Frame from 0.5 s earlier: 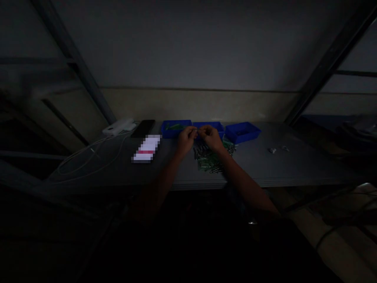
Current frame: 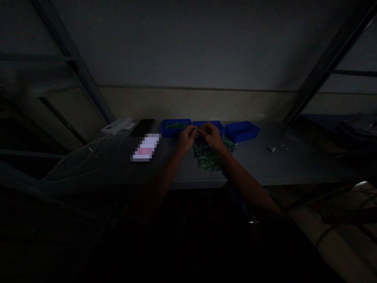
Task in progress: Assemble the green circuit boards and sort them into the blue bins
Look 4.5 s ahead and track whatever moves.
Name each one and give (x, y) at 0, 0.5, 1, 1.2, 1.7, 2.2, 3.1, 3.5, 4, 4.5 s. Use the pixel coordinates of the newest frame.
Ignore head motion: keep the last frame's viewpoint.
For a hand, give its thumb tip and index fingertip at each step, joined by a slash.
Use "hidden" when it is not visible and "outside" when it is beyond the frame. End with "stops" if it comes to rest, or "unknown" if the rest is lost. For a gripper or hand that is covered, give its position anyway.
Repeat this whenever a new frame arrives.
small green circuit board strip: (198, 130) (196, 129) (196, 129) (197, 129) (197, 129) (206, 128) (214, 132) (205, 129) (198, 135) (198, 131)
small silver metal piece: hidden hidden hidden hidden hidden hidden hidden (199, 140) (195, 135) (196, 131)
left hand: (197, 130)/(198, 129) (194, 126)/(196, 130) (194, 127)/(195, 129) (194, 126)/(195, 131) (194, 128)/(195, 129) (194, 131)/(195, 133) (195, 145)/(196, 143) (195, 140)/(198, 141) (193, 131)/(195, 132) (196, 132)/(197, 130)
right hand: (200, 130)/(202, 130) (197, 129)/(200, 131) (198, 130)/(199, 128) (198, 130)/(199, 131) (197, 130)/(198, 129) (206, 125)/(207, 128) (215, 128)/(216, 130) (203, 130)/(203, 131) (198, 135)/(197, 134) (199, 131)/(199, 133)

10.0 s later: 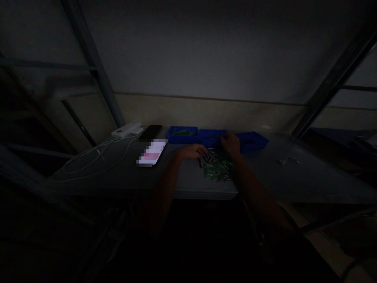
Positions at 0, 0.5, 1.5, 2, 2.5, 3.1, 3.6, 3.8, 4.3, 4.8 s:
small green circuit board strip: (220, 139) (216, 137) (201, 141) (203, 140) (203, 139) (204, 139) (206, 138) (206, 137) (216, 136) (216, 139)
left hand: (199, 157)/(207, 155) (196, 160)/(201, 158) (198, 141)/(198, 140) (199, 143)/(202, 139) (202, 138)/(202, 143) (202, 136)/(202, 141) (203, 136)/(204, 139) (204, 139)/(204, 138) (208, 155)/(204, 152) (199, 156)/(202, 155)
right hand: (221, 137)/(222, 138) (217, 137)/(216, 138) (200, 146)/(200, 143) (204, 141)/(202, 140) (204, 141)/(204, 139) (205, 139)/(206, 138) (208, 138)/(208, 138) (209, 137)/(208, 138) (215, 136)/(216, 137) (217, 138)/(219, 138)

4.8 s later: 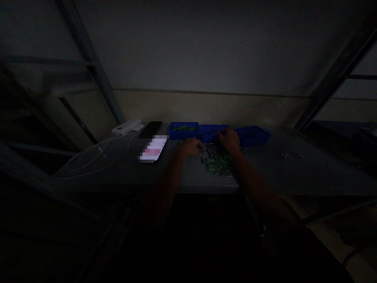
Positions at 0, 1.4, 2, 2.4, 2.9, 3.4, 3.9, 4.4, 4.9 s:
small green circuit board strip: (217, 134) (204, 139) (206, 137) stops
left hand: (200, 152)/(203, 150) (202, 136)/(200, 144) (204, 135)/(205, 139) (205, 135)/(205, 136) (203, 133)/(203, 139) (203, 134)/(203, 135) (204, 136)/(204, 135) (205, 136)/(205, 133) (203, 133)/(203, 137)
right hand: (218, 133)/(220, 133) (207, 139)/(206, 139) (206, 138)/(207, 134) (207, 135)/(207, 138) (206, 137)/(206, 135) (206, 136)/(207, 134) (207, 134)/(208, 138) (208, 134)/(207, 137) (206, 134)/(207, 135)

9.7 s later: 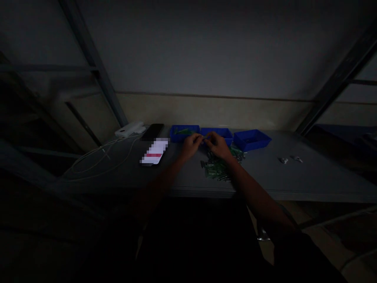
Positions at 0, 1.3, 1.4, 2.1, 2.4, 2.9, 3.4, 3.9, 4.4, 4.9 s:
small green circuit board strip: (204, 138) (203, 138) (203, 139) (204, 137) (206, 136) (215, 132) (213, 133) (212, 134) (206, 135) (208, 135)
left hand: (201, 137)/(203, 139) (202, 138)/(202, 141) (201, 137)/(202, 142) (203, 138)/(202, 139) (203, 139)/(203, 137) (221, 163)/(217, 150) (222, 174)/(223, 156) (210, 137)/(210, 132) (204, 136)/(205, 134) (206, 139)/(207, 136)
right hand: (204, 140)/(205, 138) (205, 140)/(205, 137) (205, 140)/(205, 139) (205, 139)/(205, 138) (207, 135)/(207, 141) (216, 130)/(215, 137) (214, 130)/(213, 135) (211, 132)/(212, 142) (206, 139)/(206, 135) (209, 135)/(211, 143)

